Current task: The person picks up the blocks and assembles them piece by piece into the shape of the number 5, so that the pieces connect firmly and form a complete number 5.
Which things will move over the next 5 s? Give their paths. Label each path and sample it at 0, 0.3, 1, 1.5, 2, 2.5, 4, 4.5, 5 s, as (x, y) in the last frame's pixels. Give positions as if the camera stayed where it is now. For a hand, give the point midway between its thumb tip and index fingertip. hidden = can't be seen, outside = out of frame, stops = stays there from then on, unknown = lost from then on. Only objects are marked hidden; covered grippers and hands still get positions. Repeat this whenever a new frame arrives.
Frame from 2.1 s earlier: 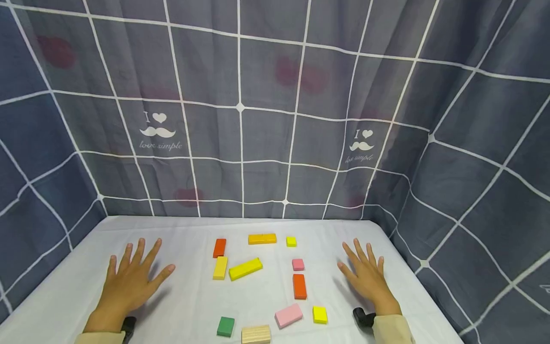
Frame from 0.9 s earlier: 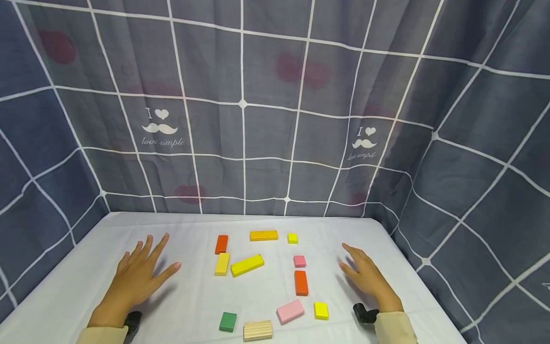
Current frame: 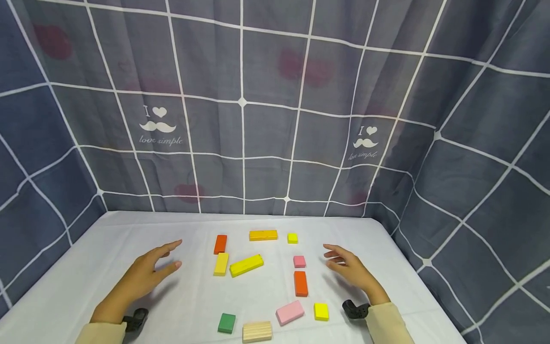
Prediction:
left hand: (177, 254) (181, 254) (194, 248) (202, 249) (207, 245) (209, 244) (214, 247) (216, 246) (225, 244)
right hand: (324, 257) (318, 253) (303, 247) (295, 242) (288, 236) (281, 233) (270, 241) stops

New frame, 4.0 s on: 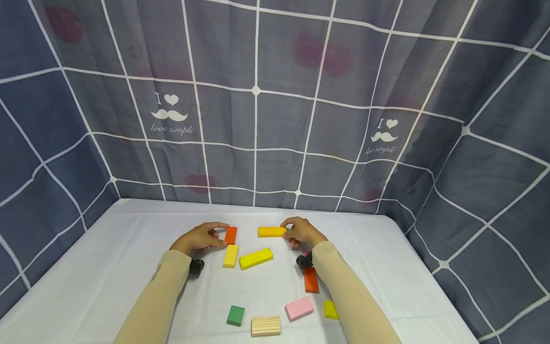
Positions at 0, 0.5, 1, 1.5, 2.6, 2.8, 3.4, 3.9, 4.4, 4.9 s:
red rectangular block: (230, 235) (233, 235) (241, 233) (248, 236) stops
left hand: (223, 239) (226, 238) (234, 237) (241, 238) stops
right hand: (280, 236) (280, 236) (280, 235) (280, 235) (278, 236) (278, 236) (290, 226) (305, 229) (304, 234) (298, 235)

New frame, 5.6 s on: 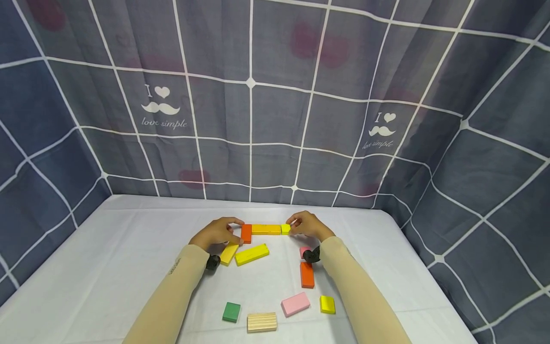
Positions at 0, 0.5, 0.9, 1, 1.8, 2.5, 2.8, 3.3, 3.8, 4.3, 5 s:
pale yellow rectangular block: (229, 254) (229, 254) (229, 254) (229, 254) (229, 254) (229, 254) (229, 254) (228, 252) (232, 252) (236, 253) (241, 252)
long bright yellow block: (252, 254) (252, 254) (252, 254) (252, 254) (252, 254) (252, 254) (252, 254) (253, 254) (256, 255) (263, 256) (266, 256)
left hand: (240, 236) (240, 236) (240, 236) (240, 236) (239, 233) (225, 246) (223, 255) (221, 257) (224, 256) (228, 258) (233, 259)
right hand: (287, 232) (286, 232) (286, 232) (286, 232) (285, 226) (270, 240) (263, 247) (260, 254) (265, 255) (272, 257) (273, 257)

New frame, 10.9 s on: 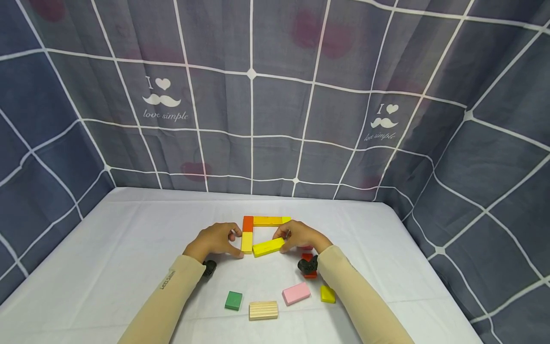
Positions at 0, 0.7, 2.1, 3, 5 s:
small pink square block: (306, 248) (306, 248) (306, 248) (302, 245) (292, 247)
left hand: (238, 250) (232, 252) (230, 297) (225, 304) (225, 305)
right hand: (275, 249) (282, 236) (308, 247) (304, 249) (293, 250)

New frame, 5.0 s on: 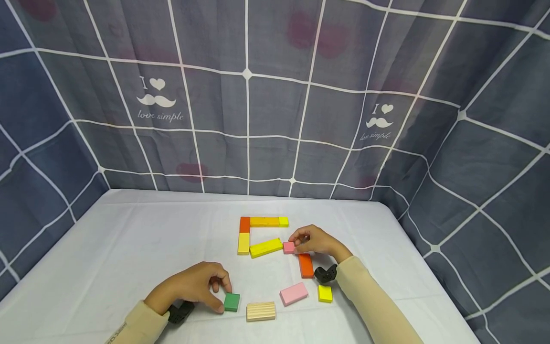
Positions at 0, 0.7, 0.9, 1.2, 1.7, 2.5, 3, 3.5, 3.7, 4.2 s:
red rectangular block: (306, 266) (306, 266) (306, 266) (306, 266) (306, 266) (302, 267) (296, 267) stops
right hand: (291, 250) (295, 246) (298, 248) (304, 254) (308, 267) (305, 270) (299, 271) stops

